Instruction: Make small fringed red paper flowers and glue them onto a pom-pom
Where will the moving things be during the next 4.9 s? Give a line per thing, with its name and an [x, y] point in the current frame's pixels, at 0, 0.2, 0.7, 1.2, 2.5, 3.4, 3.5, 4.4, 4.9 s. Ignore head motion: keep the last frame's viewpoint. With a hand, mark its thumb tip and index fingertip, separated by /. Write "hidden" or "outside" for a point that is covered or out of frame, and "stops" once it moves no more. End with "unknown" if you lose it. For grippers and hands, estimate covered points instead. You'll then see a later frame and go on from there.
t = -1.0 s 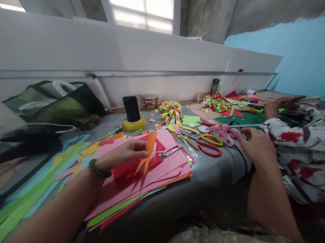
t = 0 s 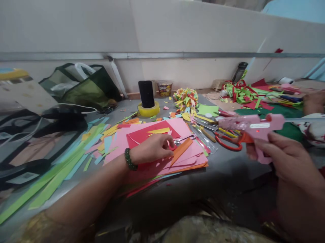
pink hot glue gun: [233, 136] [224, 145] [202, 151] [205, 144] [202, 147] [217, 134] [231, 126] [246, 122] [251, 123]
left hand: [172, 154]/[173, 151] [174, 158]/[172, 154] [172, 161]/[179, 157] [174, 162]/[178, 156] [172, 161]/[178, 155] [173, 163]/[178, 155] [173, 162]/[178, 155] [176, 162]/[177, 154] [180, 147]/[172, 150]

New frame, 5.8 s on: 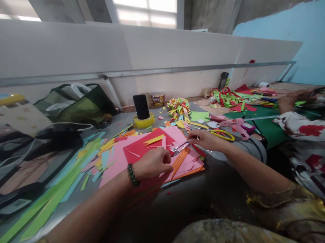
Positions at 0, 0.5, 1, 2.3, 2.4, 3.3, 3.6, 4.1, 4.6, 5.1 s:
orange forked paper strip: [178, 162] [173, 139] [166, 130] [142, 125] [141, 125] [156, 132] stops
pink forked paper strip: [164, 142] hidden hidden [159, 146] [156, 143] [157, 131] stops
left hand: [171, 168]/[168, 167] [174, 152]/[168, 155] [169, 141]/[166, 143] [143, 125]/[142, 129] [143, 125]/[142, 129] [158, 132]/[158, 137] stops
right hand: [187, 141]/[188, 145] [190, 146]/[193, 153] [169, 131]/[170, 135] [158, 147]/[166, 149] [159, 144]/[166, 147] [155, 130]/[162, 133] [154, 130]/[162, 134] [154, 130]/[163, 135] [155, 130]/[164, 133] [157, 132]/[159, 129]

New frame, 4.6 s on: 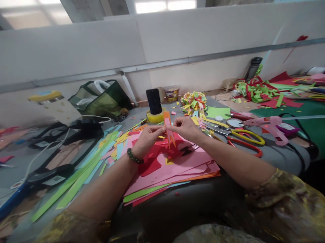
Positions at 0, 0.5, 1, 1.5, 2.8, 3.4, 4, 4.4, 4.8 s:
orange forked paper strip: [169, 128] [168, 127] [169, 128] [169, 129] [168, 132] [170, 129] [166, 135] [162, 134] [165, 139]
pink forked paper strip: [168, 128] [167, 128] [168, 128] [168, 127] [168, 139] [168, 135] [164, 141] [159, 141] [161, 144]
red-handled scissors: [238, 140] [238, 140] [238, 140] [238, 140] [238, 140] [238, 140] [238, 140] [238, 140] [230, 140]
left hand: [171, 128]/[170, 133] [170, 128]/[171, 132] [169, 129]/[170, 134] [169, 130]/[167, 137] [173, 132]/[171, 136] [176, 134]/[171, 139] [171, 131]/[169, 135] [171, 132]/[167, 137] [175, 134]/[170, 140]
right hand: [166, 126]/[175, 130] [168, 128]/[170, 126] [167, 128]/[170, 127] [165, 132]/[170, 126] [167, 126]/[170, 120] [169, 122]/[172, 116] [170, 119]/[173, 114] [219, 124]/[217, 126] [242, 145]/[235, 140]

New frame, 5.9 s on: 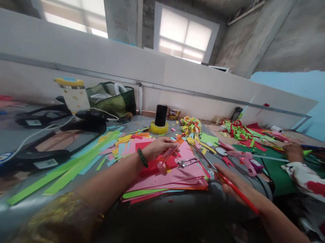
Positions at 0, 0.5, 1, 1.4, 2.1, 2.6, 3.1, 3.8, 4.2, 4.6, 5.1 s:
orange forked paper strip: [172, 150] [174, 154] [173, 156] [154, 142] [155, 143] hidden hidden hidden hidden hidden hidden
pink forked paper strip: [167, 156] [170, 158] [169, 159] [155, 138] hidden hidden hidden hidden hidden hidden hidden
yellow forked paper strip: hidden hidden hidden [165, 147] [165, 147] [166, 149] [166, 150] [203, 120] hidden hidden hidden
red paper sheet with cut-outs: [155, 157] [155, 157] [155, 157] [155, 157] [155, 157] [155, 157] [155, 157] [155, 157] [155, 157] [159, 156] [149, 152]
red-handled scissors: [223, 180] [211, 179] [218, 174] [233, 170] [237, 169] [242, 169] stops
left hand: [184, 146]/[178, 147] [185, 152]/[181, 154] [182, 151]/[182, 154] [164, 132]/[160, 131] [166, 140]/[161, 140] [167, 135]/[159, 137] [173, 146]/[173, 139] [174, 147]/[171, 144] [173, 160]/[175, 155] [174, 150]/[170, 151] [156, 140]/[151, 139]
right hand: [220, 184]/[208, 165] [207, 185]/[196, 166] [206, 170]/[200, 164] [226, 164]/[226, 160] [180, 145]/[176, 147] [171, 150]/[174, 150] [169, 150]/[170, 144] [209, 123]/[209, 126] [218, 154]/[221, 157] [201, 158]/[196, 155] [177, 151]/[165, 137]

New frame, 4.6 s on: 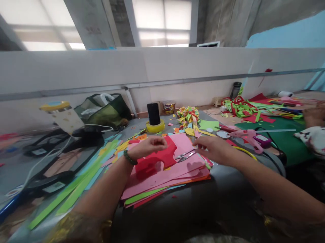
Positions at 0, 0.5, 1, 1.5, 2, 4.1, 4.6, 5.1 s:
red paper sheet with cut-outs: [155, 157] [148, 153] [147, 159] [191, 159] hidden hidden [150, 129] [154, 136]
small metal thread snips: [185, 156] [185, 156] [185, 156] [187, 155] [188, 155] hidden [186, 144] [186, 144]
left hand: [168, 147]/[164, 149] [151, 140]/[147, 141] [155, 149]/[152, 138] [164, 143]/[160, 149] unknown
right hand: [199, 148]/[194, 146] [174, 146]/[161, 135] [163, 140]/[165, 142] [175, 113]/[174, 127] [184, 162]/[180, 156] [165, 123]/[154, 150] [165, 126]/[160, 124] unknown

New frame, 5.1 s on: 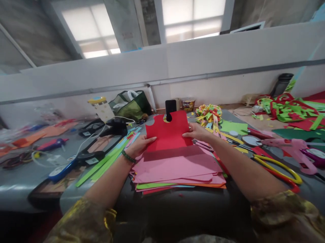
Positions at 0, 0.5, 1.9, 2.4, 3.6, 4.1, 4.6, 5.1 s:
red paper sheet with cut-outs: [168, 132] [166, 131] [171, 148] [171, 149] [171, 148] [171, 147] [172, 148] [174, 149]
left hand: [159, 138]/[155, 140] [158, 138]/[156, 140] [166, 162]/[166, 167] [169, 163]/[166, 167] [170, 164]/[178, 167] stops

